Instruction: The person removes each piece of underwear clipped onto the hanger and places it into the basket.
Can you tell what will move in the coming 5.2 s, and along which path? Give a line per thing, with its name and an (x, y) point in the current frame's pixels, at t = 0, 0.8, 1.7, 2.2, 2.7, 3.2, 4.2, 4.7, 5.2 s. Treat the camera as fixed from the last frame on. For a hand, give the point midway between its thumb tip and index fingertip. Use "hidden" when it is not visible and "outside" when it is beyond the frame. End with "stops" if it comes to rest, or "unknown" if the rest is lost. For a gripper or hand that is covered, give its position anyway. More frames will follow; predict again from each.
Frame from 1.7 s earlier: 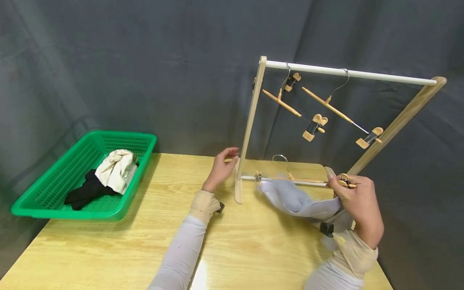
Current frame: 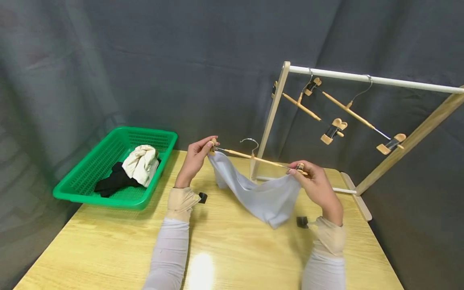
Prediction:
left hand: (217, 140) (212, 136) (216, 141) (217, 141) (214, 141) (226, 138) (241, 158) stops
right hand: (295, 171) (297, 160) (297, 158) (298, 159) (297, 159) (301, 158) (292, 158) (295, 160) (296, 160)

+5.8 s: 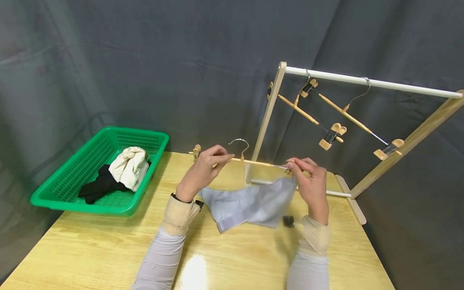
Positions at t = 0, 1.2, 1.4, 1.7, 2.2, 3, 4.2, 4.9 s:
wooden clip hanger: (243, 160) (246, 163) (248, 165) (248, 166) (251, 169) (271, 168) stops
light blue-gray underwear: (248, 205) (247, 208) (247, 208) (247, 208) (247, 208) (247, 208) (257, 221) (255, 213)
left hand: (234, 162) (237, 164) (237, 165) (239, 166) (244, 169) (256, 192) (256, 213) (254, 203)
right hand: (292, 163) (269, 165) (261, 168) (258, 170) (262, 173) (279, 172) stops

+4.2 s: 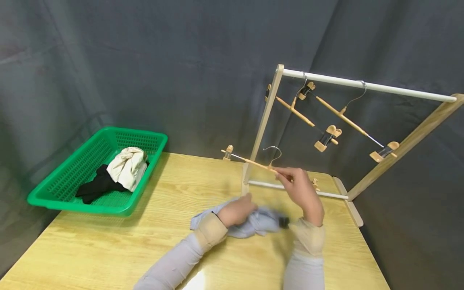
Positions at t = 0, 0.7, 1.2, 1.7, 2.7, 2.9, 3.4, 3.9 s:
light blue-gray underwear: (254, 222) (252, 214) (251, 214) (246, 213) (244, 213) (242, 212) (241, 212) (237, 209)
left hand: (254, 214) (251, 204) (255, 205) (249, 207) (242, 208) (242, 208) (238, 207) (234, 203)

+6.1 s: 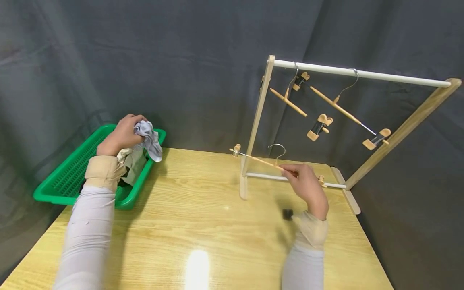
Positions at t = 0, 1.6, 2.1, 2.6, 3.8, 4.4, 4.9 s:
wooden clip hanger: (276, 167) (275, 168) (274, 168) (277, 169) (288, 171) (300, 174) (304, 175)
light blue-gray underwear: (149, 139) hidden hidden (124, 172) stops
right hand: (284, 170) (284, 170) (283, 171) (286, 173) (298, 175) (309, 178) (314, 179)

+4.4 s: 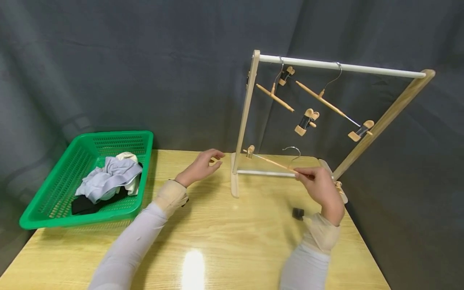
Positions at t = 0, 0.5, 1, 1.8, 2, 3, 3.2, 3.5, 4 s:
wooden clip hanger: (289, 169) (293, 170) (300, 173) (318, 179) (329, 171) (368, 123) (374, 114) (382, 102) (367, 104)
left hand: (225, 160) (241, 154) stops
right hand: (298, 173) (303, 174) (309, 177) (328, 184) (337, 175) (383, 127) (390, 116) (397, 102) (379, 106)

